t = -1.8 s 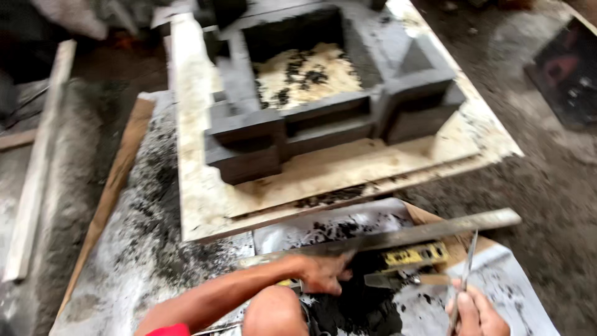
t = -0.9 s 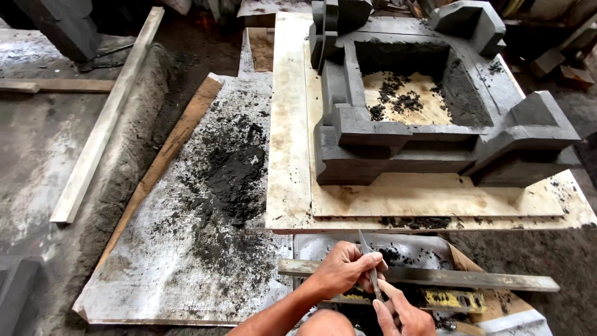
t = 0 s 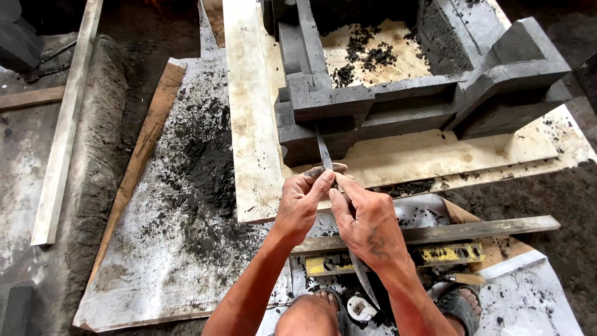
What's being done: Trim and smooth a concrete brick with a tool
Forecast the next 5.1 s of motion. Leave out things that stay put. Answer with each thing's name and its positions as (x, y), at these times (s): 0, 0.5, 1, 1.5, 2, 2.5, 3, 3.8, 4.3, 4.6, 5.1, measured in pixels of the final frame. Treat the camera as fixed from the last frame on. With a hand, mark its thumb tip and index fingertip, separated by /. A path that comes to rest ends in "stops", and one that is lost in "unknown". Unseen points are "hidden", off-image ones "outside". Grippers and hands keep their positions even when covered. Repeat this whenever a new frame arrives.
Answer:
double-ended metal carving knife: (341, 201) (345, 197) (349, 201) (355, 198) (360, 198) (355, 193) (360, 190) (362, 190) (360, 193) (361, 193) (379, 205)
left hand: (332, 172)/(346, 173) (335, 170)/(347, 168) (337, 170)/(348, 167) (344, 167)/(354, 165) (348, 171)/(359, 170) (343, 166)/(353, 168) (349, 166)/(358, 164) (353, 166)/(361, 165) (356, 164)/(361, 165) (359, 161)/(364, 175) (378, 179)/(383, 182)
right hand: (332, 188)/(325, 173) (337, 186)/(331, 172) (341, 186)/(334, 173) (349, 182)/(341, 172) (351, 186)/(341, 174) (346, 184)/(337, 173) (352, 179)/(344, 170) (357, 179)/(346, 171) (360, 175)/(348, 169) (359, 179)/(347, 179) (375, 199)/(371, 182)

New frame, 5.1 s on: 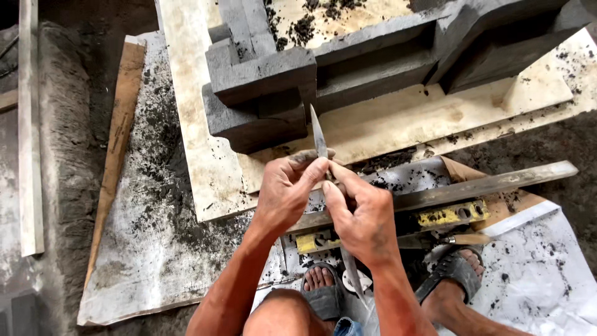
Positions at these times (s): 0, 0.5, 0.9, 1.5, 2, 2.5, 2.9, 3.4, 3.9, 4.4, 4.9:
double-ended metal carving knife: (334, 191) (328, 184) (322, 183) (307, 181) (341, 236) (409, 132) (366, 107) (348, 117) (342, 117) (351, 116) (408, 202)
left hand: (329, 160)/(338, 162) (320, 152)/(330, 150) (317, 151)/(326, 149) (301, 152)/(310, 146) (328, 196)/(339, 207) (367, 199)/(368, 175) (376, 168)/(349, 106) (356, 170)/(341, 125) (349, 169)/(332, 127) (311, 108)/(250, 70) (349, 202)/(347, 194)
right hand: (328, 184)/(324, 163) (323, 175)/(317, 156) (318, 172)/(312, 153) (301, 173)/(297, 154) (344, 247)/(345, 211) (390, 126)/(386, 106) (340, 102)/(342, 105) (323, 107)/(324, 114) (314, 107)/(314, 115) (331, 113)/(327, 113) (390, 208)/(387, 201)

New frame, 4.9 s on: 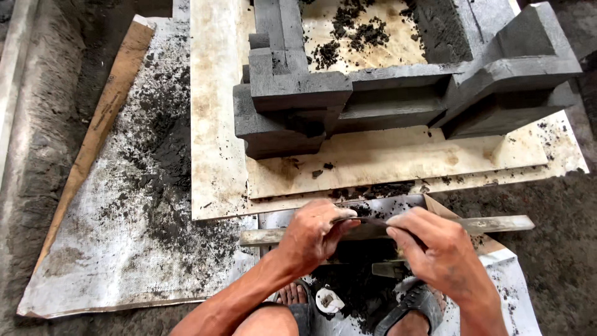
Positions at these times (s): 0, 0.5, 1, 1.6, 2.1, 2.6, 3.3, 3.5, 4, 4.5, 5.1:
double-ended metal carving knife: (410, 233) (402, 211) (388, 131) (377, 135) (387, 134) (381, 127) (408, 163) (403, 154) (364, 134) (392, 192) (391, 129)
left hand: (355, 225)/(353, 216) (329, 192)/(341, 186) (386, 184)/(373, 128) (377, 184)/(368, 139) (379, 196)/(364, 134) (369, 189)/(353, 129) (376, 209)/(375, 163) (378, 211)/(372, 155) (357, 188)/(337, 132) (325, 181)/(339, 172) (379, 180)/(365, 129)
right hand: (393, 236)/(390, 230) (382, 208)/(378, 202) (362, 120)/(363, 122) (356, 124)/(353, 124) (369, 123)/(365, 124) (356, 118)/(354, 121) (384, 151)/(384, 153) (379, 152)/(377, 147) (346, 126)/(341, 127) (371, 197)/(368, 192) (369, 120)/(368, 119)

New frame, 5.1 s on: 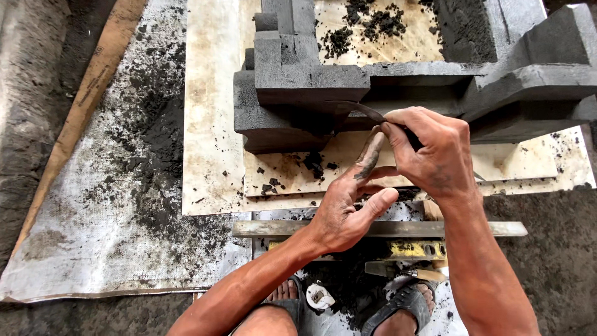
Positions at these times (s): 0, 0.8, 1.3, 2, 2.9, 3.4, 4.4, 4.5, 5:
double-ended metal carving knife: (409, 135) (404, 146) (403, 141) (404, 141) (409, 138) (403, 140) (393, 137) stops
left hand: (393, 192)/(380, 133) (387, 199)/(379, 143) (383, 193)/(375, 138) (379, 194)/(371, 139) (396, 191)/(384, 136) (390, 190)/(379, 139) (371, 186)/(357, 133) stops
right hand: (385, 123)/(385, 122) (385, 134)/(381, 132) (385, 126)/(381, 130) (386, 129)/(386, 139) (388, 127)/(387, 124) (383, 128)/(381, 129) (367, 121)/(367, 126) (365, 120)/(365, 126) (371, 120)/(376, 136)

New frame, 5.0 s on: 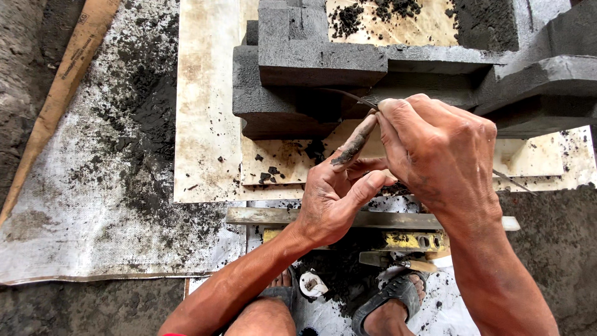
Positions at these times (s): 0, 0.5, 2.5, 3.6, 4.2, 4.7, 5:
double-ended metal carving knife: (412, 127) (416, 130) hidden (355, 301) (331, 237) (321, 198) (325, 197)
right hand: (387, 106)/(392, 124) (397, 115)/(405, 132) unknown

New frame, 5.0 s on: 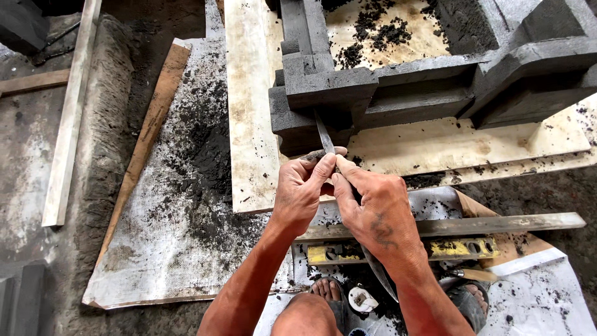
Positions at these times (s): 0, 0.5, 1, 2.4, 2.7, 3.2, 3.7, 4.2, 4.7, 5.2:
double-ended metal carving knife: (345, 185) (351, 183) (356, 185) (364, 208) (364, 190) (361, 195) (371, 201) (362, 186) (356, 187) (379, 221)
left hand: (334, 154)/(345, 152) (343, 155)/(352, 153) (347, 157)/(353, 157) (357, 178)/(364, 183) (358, 166)/(370, 167) (349, 164)/(362, 166) (364, 171)/(376, 172) (354, 154)/(366, 160) (345, 152)/(358, 158) (350, 167)/(366, 174)
right hand: (333, 174)/(328, 158) (343, 172)/(334, 157) (350, 172)/(340, 157) (364, 200)/(353, 182) (360, 186)/(360, 166) (356, 200)/(358, 171) (366, 204)/(369, 179) (357, 185)/(359, 164) (352, 182)/(351, 159) (373, 229)/(375, 203)

